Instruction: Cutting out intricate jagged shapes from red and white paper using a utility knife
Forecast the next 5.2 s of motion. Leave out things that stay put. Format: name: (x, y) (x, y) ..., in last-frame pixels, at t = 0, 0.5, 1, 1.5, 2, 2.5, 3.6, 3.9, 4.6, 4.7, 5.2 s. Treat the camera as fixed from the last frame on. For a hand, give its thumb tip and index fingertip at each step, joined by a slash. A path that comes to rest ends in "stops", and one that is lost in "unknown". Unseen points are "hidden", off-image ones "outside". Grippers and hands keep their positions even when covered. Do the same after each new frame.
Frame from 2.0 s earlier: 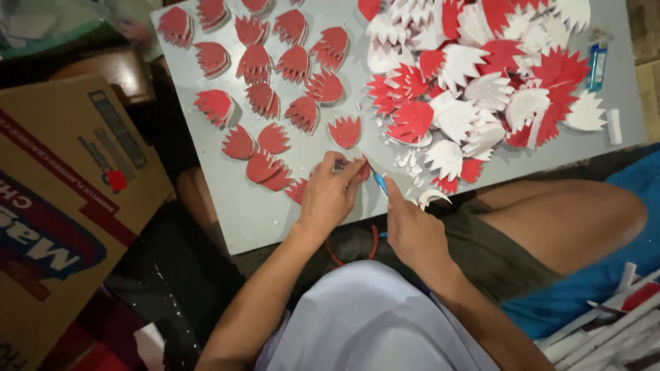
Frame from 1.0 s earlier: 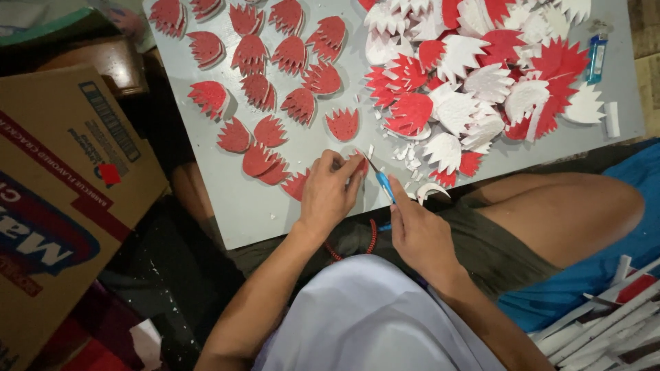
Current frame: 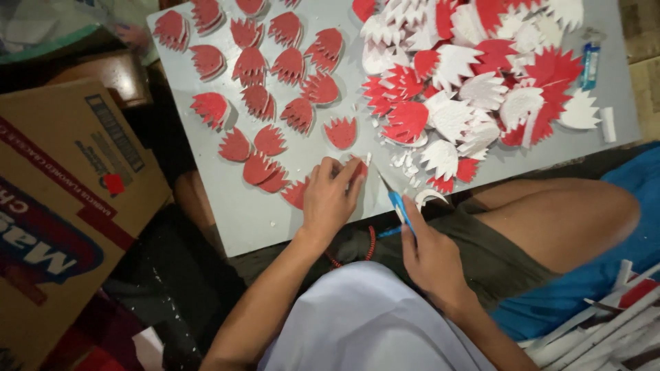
blue utility knife: (398, 204) (391, 165) (399, 179) (389, 163) (401, 143) (413, 190) (425, 149) (414, 146) (398, 138) (398, 138) (387, 144)
red jagged petal cutout: (356, 171) (356, 165) (352, 163) (356, 169) (358, 175) (351, 167) (389, 164) (381, 163) (366, 159) (365, 159) (354, 153)
red jagged petal cutout: (340, 133) (340, 133) (340, 133) (340, 133) (340, 133) (340, 133) (338, 131) (346, 140) (360, 156) (360, 156) (352, 151)
left hand: (362, 176)/(358, 162) (364, 170)/(359, 153) (363, 173)/(356, 152) (363, 179)/(362, 154) (364, 184)/(348, 145) (348, 179)/(340, 146) (340, 145)/(319, 123) (344, 150)/(328, 133) (354, 169)/(343, 141) (353, 171)/(344, 142) (352, 158)/(341, 140)
right hand: (406, 232)/(403, 195) (392, 187)/(390, 160) (400, 201)/(400, 180) (380, 181)/(390, 165) (372, 172)/(389, 157) (409, 212)/(403, 209) (395, 166)/(410, 165) (391, 168)/(402, 167) (375, 164)/(385, 156) (374, 165)/(384, 156) (363, 169)/(376, 151)

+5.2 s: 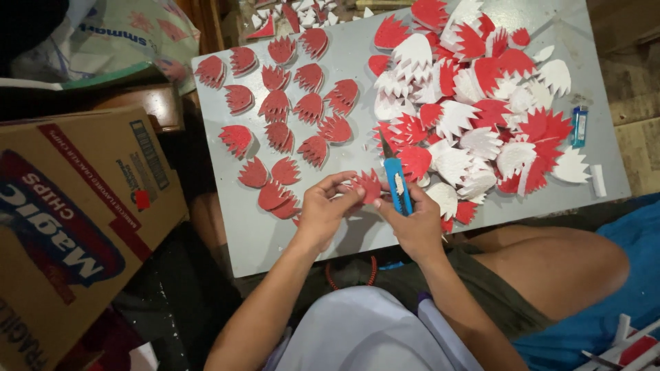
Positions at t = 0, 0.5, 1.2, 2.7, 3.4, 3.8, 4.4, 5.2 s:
blue utility knife: (396, 180) (392, 181) (385, 174) (372, 198) (369, 196) (369, 196) (367, 194) (374, 198)
red jagged petal cutout: (366, 187) (363, 182) (355, 191) (344, 177) stops
red jagged petal cutout: (364, 185) (361, 181) (353, 191) (344, 177) stops
left hand: (364, 191)/(355, 175) (365, 185)/(353, 168) (358, 204)/(343, 165) (348, 184)/(352, 170) (350, 184)/(355, 172) stops
right hand: (374, 202)/(386, 187) (369, 205)/(385, 183) (370, 199)/(377, 178) (382, 221)/(380, 192) (378, 221)/(375, 192) (379, 222)/(375, 193) (374, 216)/(372, 188) (382, 225)/(381, 195)

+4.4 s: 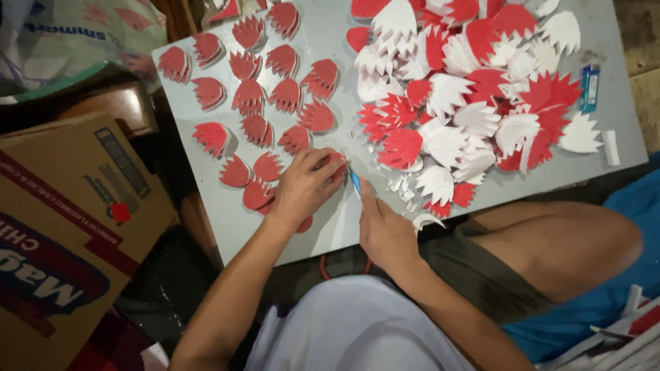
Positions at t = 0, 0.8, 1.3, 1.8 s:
blue utility knife: (356, 183) (364, 187) (359, 188) (398, 221)
right hand: (365, 207)/(361, 177) (374, 215)/(371, 183) (370, 216)/(367, 186) (395, 241)/(404, 216)

